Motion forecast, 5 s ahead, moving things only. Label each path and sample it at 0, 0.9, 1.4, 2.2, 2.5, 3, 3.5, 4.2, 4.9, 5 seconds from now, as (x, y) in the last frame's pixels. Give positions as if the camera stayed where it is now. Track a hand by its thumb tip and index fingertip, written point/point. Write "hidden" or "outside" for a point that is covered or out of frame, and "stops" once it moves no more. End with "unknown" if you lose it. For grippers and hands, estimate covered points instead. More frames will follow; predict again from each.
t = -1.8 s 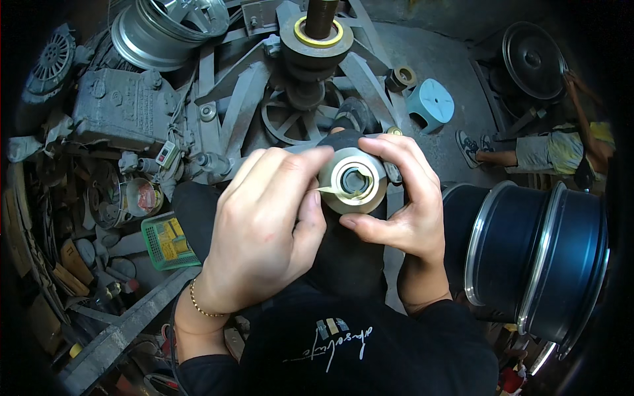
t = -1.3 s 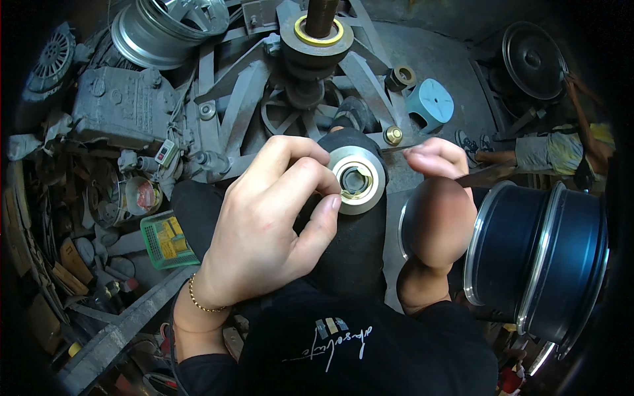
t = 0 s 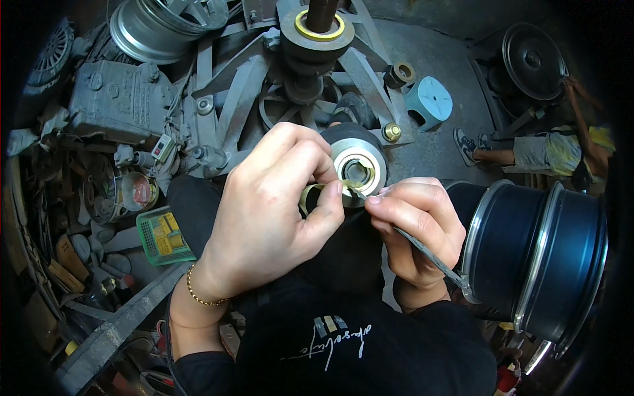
thin flat metal blade: (414, 243) (411, 244) (426, 236) (440, 233) (424, 231) (457, 196) (413, 185) (412, 186) (439, 181) (443, 180)
yellow-green tape strip: (346, 186) (350, 184) (351, 182) (352, 181) (352, 180) (350, 180) (347, 182) (342, 180) (338, 175) (338, 174)
left hand: (325, 184)/(321, 176) (329, 177)/(329, 170) (333, 176)/(332, 171) (332, 177)/(330, 173) (332, 178)/(331, 172) (330, 184)/(333, 173) (317, 187)/(333, 169) (313, 175)/(326, 162) (317, 167)/(331, 146) (318, 167)/(330, 147)
right hand: (362, 218)/(366, 198) (362, 216)/(368, 199) (373, 224)/(382, 205) (381, 220)/(391, 201) (375, 217)/(381, 198) (420, 190)/(412, 174) (338, 212)/(383, 137) (350, 210)/(371, 141) (362, 202)/(372, 137) (403, 187)/(401, 128)

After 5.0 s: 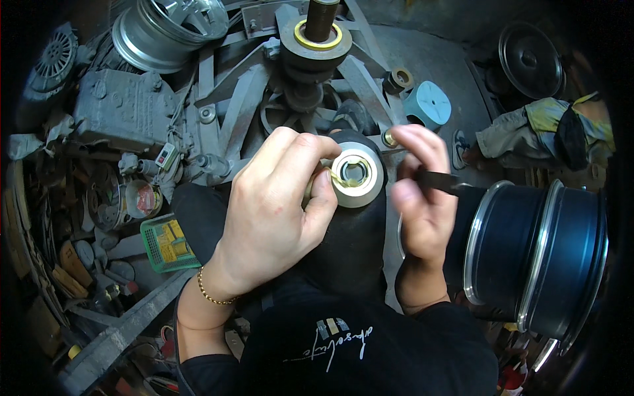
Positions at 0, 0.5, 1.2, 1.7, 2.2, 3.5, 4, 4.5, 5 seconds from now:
thin flat metal blade: (439, 182) (439, 225) (421, 216) (424, 214) (424, 208) (451, 209) (429, 239) (410, 240) (421, 236)
yellow-green tape strip: (338, 179) (348, 181) stops
left hand: (319, 173)/(329, 154) (329, 180)/(327, 172) (331, 181)/(325, 175) (334, 181)/(328, 175) (335, 181)/(327, 174) (330, 178)/(338, 165) (332, 174)/(332, 164) stops
right hand: (400, 190)/(398, 133) (395, 232)/(400, 194) (371, 211)/(375, 193) (379, 210)/(381, 193) (384, 204)/(386, 188) (427, 215)/(419, 193) (379, 215)/(378, 200) (366, 216)/(365, 201) (379, 213)/(379, 202)

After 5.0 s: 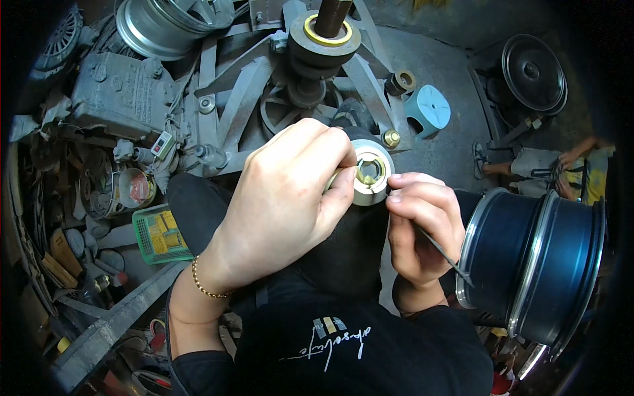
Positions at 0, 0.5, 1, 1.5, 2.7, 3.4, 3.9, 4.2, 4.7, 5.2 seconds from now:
thin flat metal blade: (427, 237) (431, 230) (441, 229) (417, 175) (448, 222) (427, 220) (431, 216) (438, 216) (435, 215) (420, 228)
left hand: (342, 169)/(339, 162) (345, 169)/(341, 163) (349, 169)/(346, 161) (341, 164)/(353, 144) (341, 180)/(338, 174) (340, 179)/(336, 172) (341, 174)/(337, 167) (341, 170)/(337, 163) stops
right hand: (385, 212)/(388, 201) (378, 212)/(384, 196) (393, 208)/(397, 194) (347, 209)/(398, 137) (399, 233)/(403, 188) (375, 208)/(382, 190) (380, 201)/(387, 186) (382, 202)/(389, 187) (379, 203)/(389, 186) (370, 204)/(378, 191)

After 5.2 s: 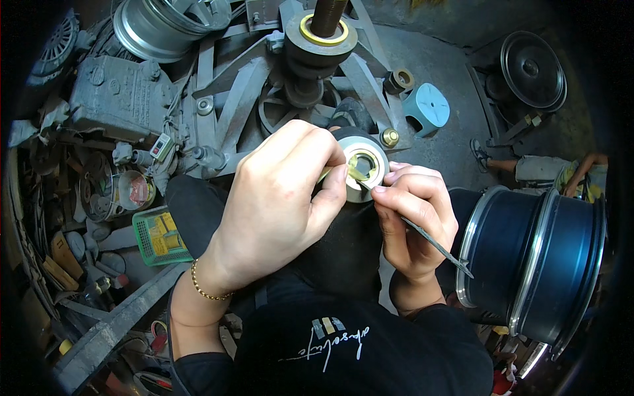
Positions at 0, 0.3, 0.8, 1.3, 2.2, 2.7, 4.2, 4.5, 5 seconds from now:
thin flat metal blade: (417, 229) (426, 222) (409, 227) (439, 189) (460, 226) (427, 212) (420, 220) (420, 220) (427, 223)
left hand: (334, 169)/(332, 162) (337, 165)/(336, 158) (335, 164)/(335, 158) (330, 166)/(345, 147) (337, 167)/(330, 161) (336, 168)/(327, 163) (333, 168)/(328, 165) (337, 163)/(329, 159) (334, 174)/(327, 173)
right hand: (366, 204)/(373, 191) (370, 202)/(379, 186) (364, 200)/(370, 187) (402, 185)/(401, 154) (427, 231)/(411, 162) (375, 200)/(382, 181) (369, 196)/(372, 181) (369, 198)/(372, 181) (372, 202)/(379, 184)

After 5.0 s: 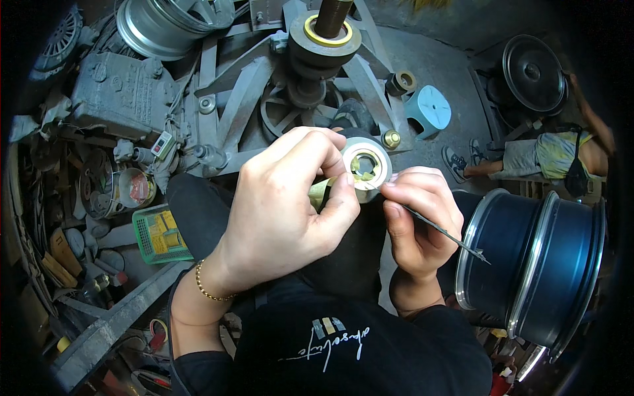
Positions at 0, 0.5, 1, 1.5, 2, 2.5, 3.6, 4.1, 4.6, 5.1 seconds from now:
thin flat metal blade: (430, 224) (423, 222) (420, 224) (433, 215) (431, 217) (418, 227) (409, 232) (415, 231) (422, 229) (461, 231)
left hand: (338, 174)/(331, 173) (334, 177)/(327, 176) (332, 174)/(326, 173) (336, 169)/(330, 166) (338, 167)/(333, 164) (340, 172)/(336, 166) (341, 169)/(339, 161) (341, 169)/(339, 161) (342, 169)/(341, 155) (343, 175)/(344, 164)
right hand: (375, 203)/(383, 184) (371, 203)/(376, 185) (371, 200)/(373, 186) (382, 202)/(385, 185) (376, 199)/(380, 183) (370, 201)/(376, 185) (367, 203)/(374, 185) (372, 204)/(379, 186) (374, 203)/(381, 185) (410, 209)/(411, 191)

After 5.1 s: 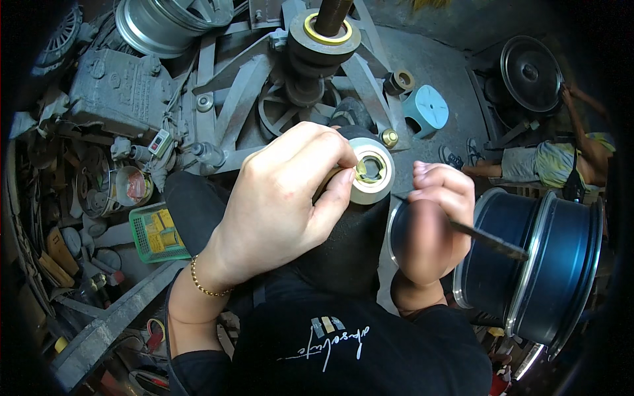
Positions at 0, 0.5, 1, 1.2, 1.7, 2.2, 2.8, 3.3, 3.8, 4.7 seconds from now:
thin flat metal blade: (461, 228) (388, 214) (399, 212) (406, 215) (477, 221) (456, 227) (427, 235) (417, 232) stops
left hand: (343, 172)/(344, 162) (347, 179)/(346, 169) (345, 178)/(342, 171) (345, 178)/(342, 169) (344, 176)/(339, 170) (344, 176)/(339, 170) (345, 176)/(340, 169) (343, 176)/(339, 169) (342, 176)/(340, 168) (345, 186)/(348, 171)
right hand: (410, 206)/(411, 188) (373, 194)/(382, 175) (371, 190)/(379, 179) (372, 190)/(380, 179) (444, 206)/(427, 157) (415, 215)/(425, 185) (377, 211)/(393, 203) (373, 205)/(387, 195) (379, 208)/(391, 198) (374, 211)/(387, 199)

